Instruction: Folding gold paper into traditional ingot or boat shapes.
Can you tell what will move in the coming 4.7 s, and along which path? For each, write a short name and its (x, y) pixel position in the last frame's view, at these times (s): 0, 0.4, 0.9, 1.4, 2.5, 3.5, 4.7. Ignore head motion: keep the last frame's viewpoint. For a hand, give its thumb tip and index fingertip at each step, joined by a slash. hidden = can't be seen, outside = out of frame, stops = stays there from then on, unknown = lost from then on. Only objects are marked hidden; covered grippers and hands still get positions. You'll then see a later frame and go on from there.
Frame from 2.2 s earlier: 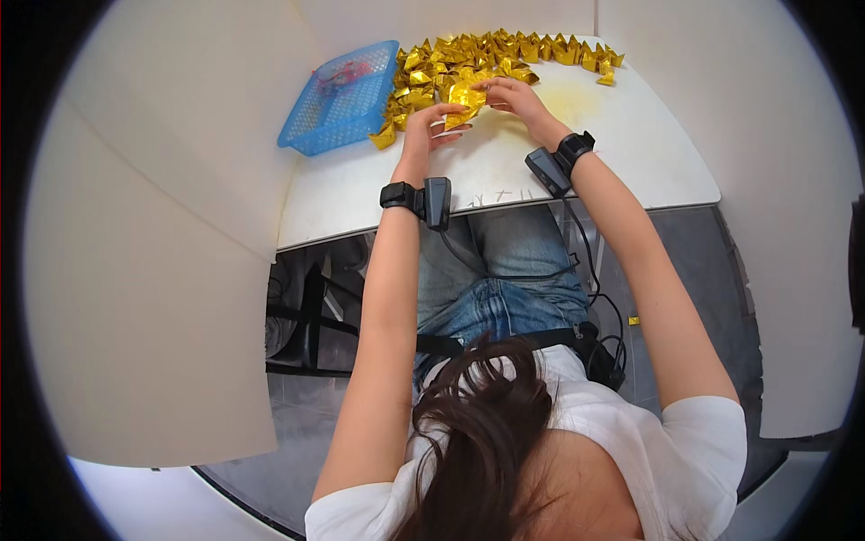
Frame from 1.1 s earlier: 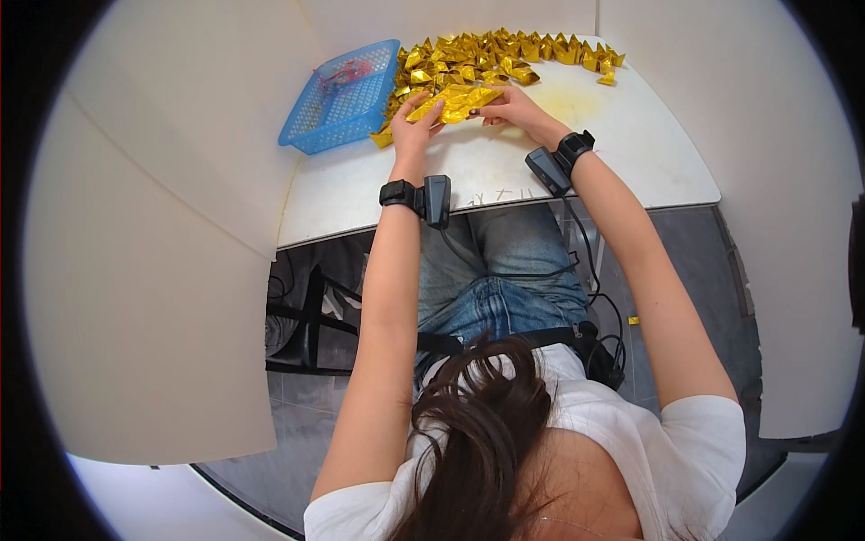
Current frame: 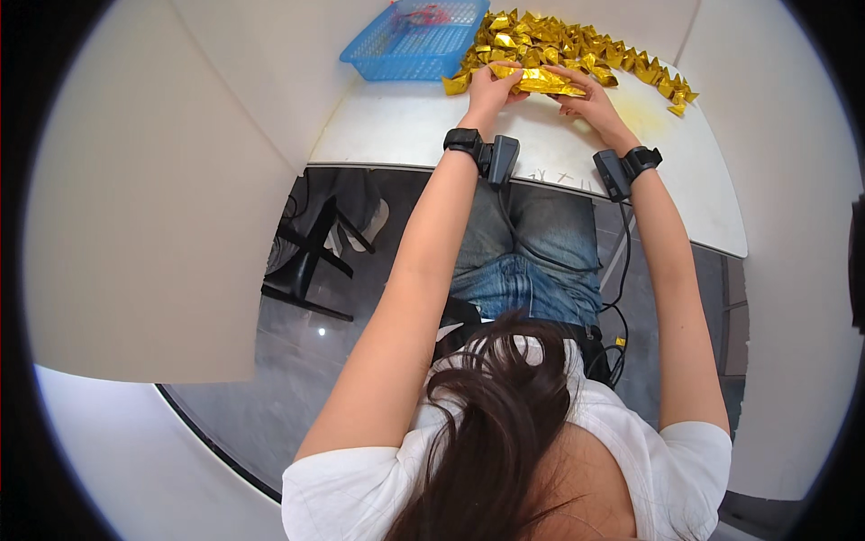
gold foil paper ingot: (541, 81) (541, 72) (551, 77) (562, 73) (539, 72) (547, 77) (533, 73)
left hand: (522, 71)/(522, 66) (524, 67)/(528, 61) (530, 71)/(535, 70) (551, 100)/(541, 67) (529, 72)/(504, 49) (518, 61)/(518, 59) (515, 70)/(500, 58)
right hand: (560, 103)/(549, 71) (562, 91)/(555, 85) (561, 87)/(559, 80) (567, 78)/(567, 84) (552, 97)/(551, 89) (566, 74)/(567, 83) (568, 75)/(564, 68)

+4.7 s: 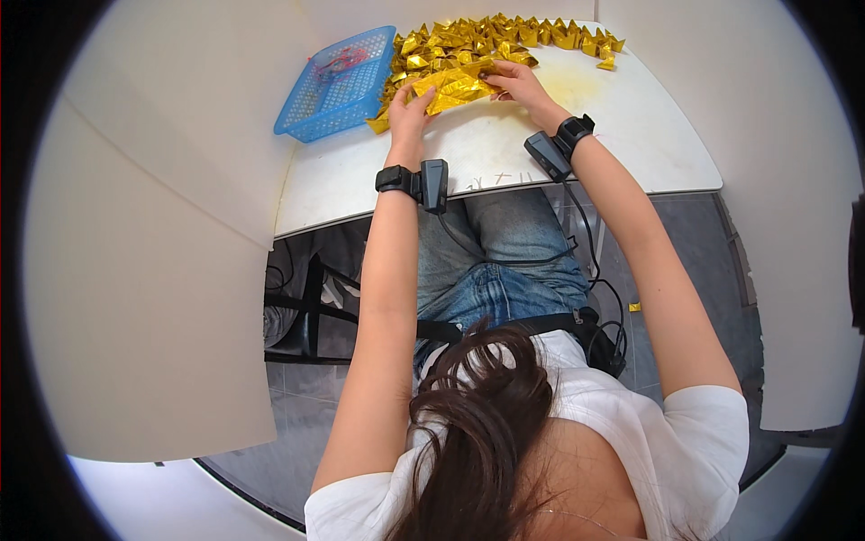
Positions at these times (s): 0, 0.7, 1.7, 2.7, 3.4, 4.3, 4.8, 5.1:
left hand: (434, 90)/(419, 83) (419, 87)/(436, 79) (441, 89)/(435, 90) (437, 91)/(434, 84) (441, 92)/(436, 82) (452, 95)/(448, 86) (451, 94)/(448, 86) (440, 91)/(432, 87)
right hand: (486, 75)/(481, 70) (497, 81)/(478, 73) (479, 91)/(466, 74) (491, 89)/(479, 84) (479, 97)/(471, 88) (473, 94)/(472, 82) (472, 95)/(474, 90) (472, 92)/(469, 81)

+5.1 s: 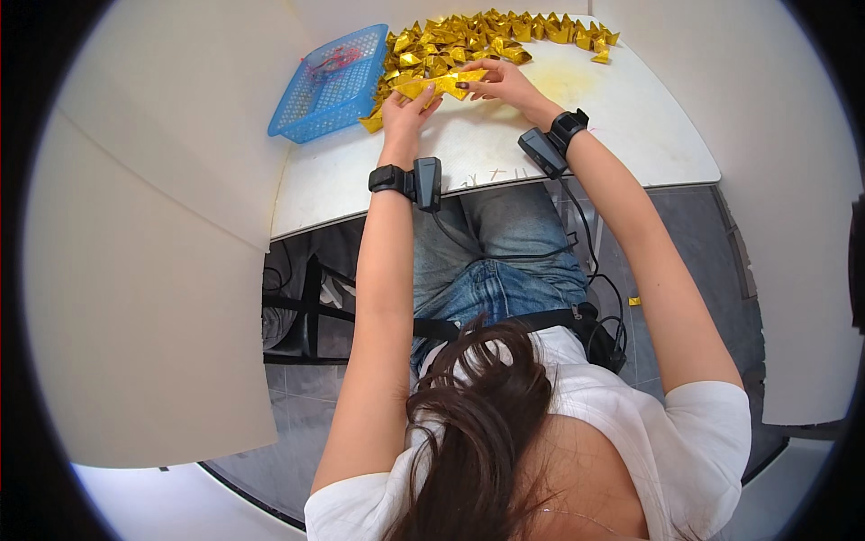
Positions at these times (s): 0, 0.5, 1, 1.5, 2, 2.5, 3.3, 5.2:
left hand: (433, 87)/(425, 83) (437, 88)/(430, 83) (431, 84)/(423, 74) (443, 89)/(439, 78) (437, 83)/(441, 85) (427, 77)/(437, 84) (453, 94)/(447, 77) (455, 97)/(452, 89)
right hand: (466, 87)/(462, 76) (468, 95)/(468, 94) (466, 91)/(466, 90) (468, 85)/(468, 81) (467, 89)/(466, 84) (464, 90)/(461, 85) (481, 79)/(465, 68) (471, 85)/(465, 80)

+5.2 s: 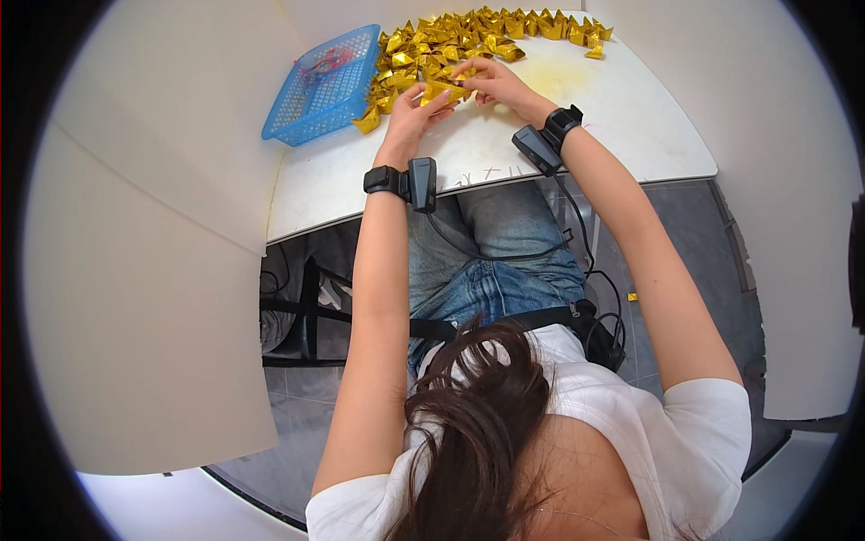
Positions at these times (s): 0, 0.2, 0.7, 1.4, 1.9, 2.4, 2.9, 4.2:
left hand: (447, 95)/(444, 87) (439, 90)/(435, 84) (437, 91)/(429, 84) (437, 86)/(440, 83) (446, 98)/(442, 86) (445, 100)/(438, 84) (432, 94)/(425, 76) (444, 96)/(441, 76)
right hand: (463, 83)/(456, 78) (461, 84)/(449, 77) (460, 88)/(451, 72) (469, 98)/(459, 93) (473, 100)/(460, 95) (471, 98)/(447, 81) (468, 111)/(441, 96) (460, 88)/(459, 83)

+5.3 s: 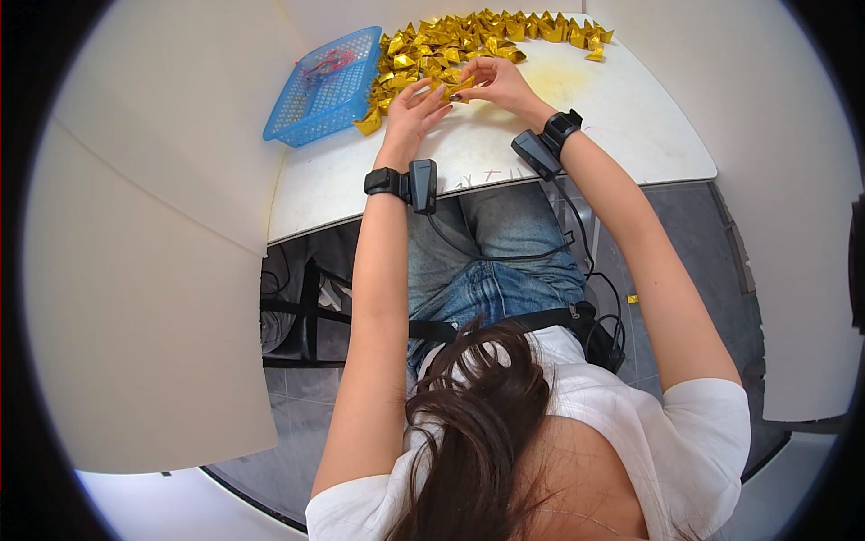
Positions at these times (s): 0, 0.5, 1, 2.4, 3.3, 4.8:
left hand: (441, 90)/(432, 83) (440, 89)/(435, 89) (445, 92)/(444, 90) (441, 92)/(450, 91) (440, 90)/(450, 89) (431, 74)/(435, 77)
right hand: (461, 94)/(462, 82) (458, 104)/(466, 88) (458, 103)/(462, 89) (456, 89)/(449, 95) (461, 84)/(456, 91) (457, 60)/(448, 70)

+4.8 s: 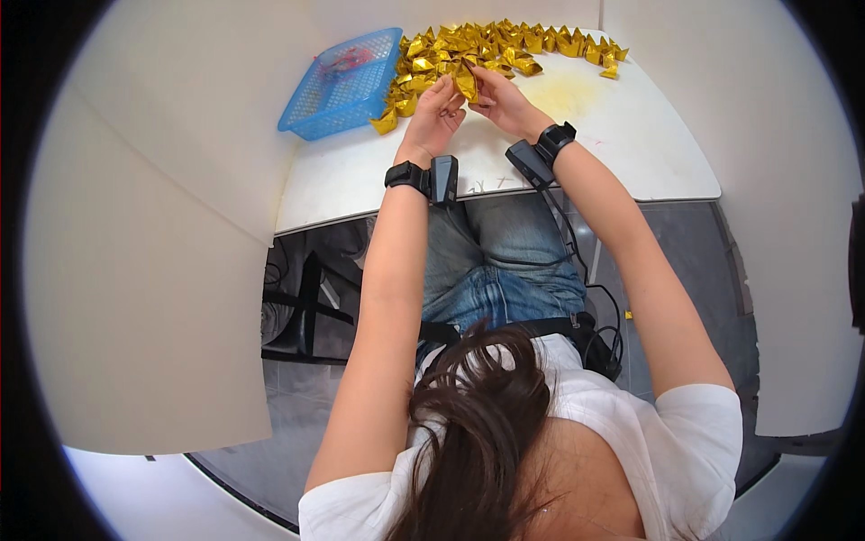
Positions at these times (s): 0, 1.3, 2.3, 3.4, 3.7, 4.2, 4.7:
gold foil paper ingot: (465, 83) (473, 88) (536, 35) hidden hidden hidden hidden
left hand: (449, 79)/(453, 82) (455, 84)/(465, 86) (406, 93)/(410, 84) (409, 97)/(414, 88) (411, 98)/(416, 89) (432, 98)/(436, 92) (634, 330)/(653, 243)
right hand: (476, 67)/(466, 76) (477, 70)/(477, 82) (550, 57)/(553, 52) (587, 71)/(583, 64) (577, 70)/(579, 60) (583, 73)/(585, 67) (581, 72)/(585, 63)

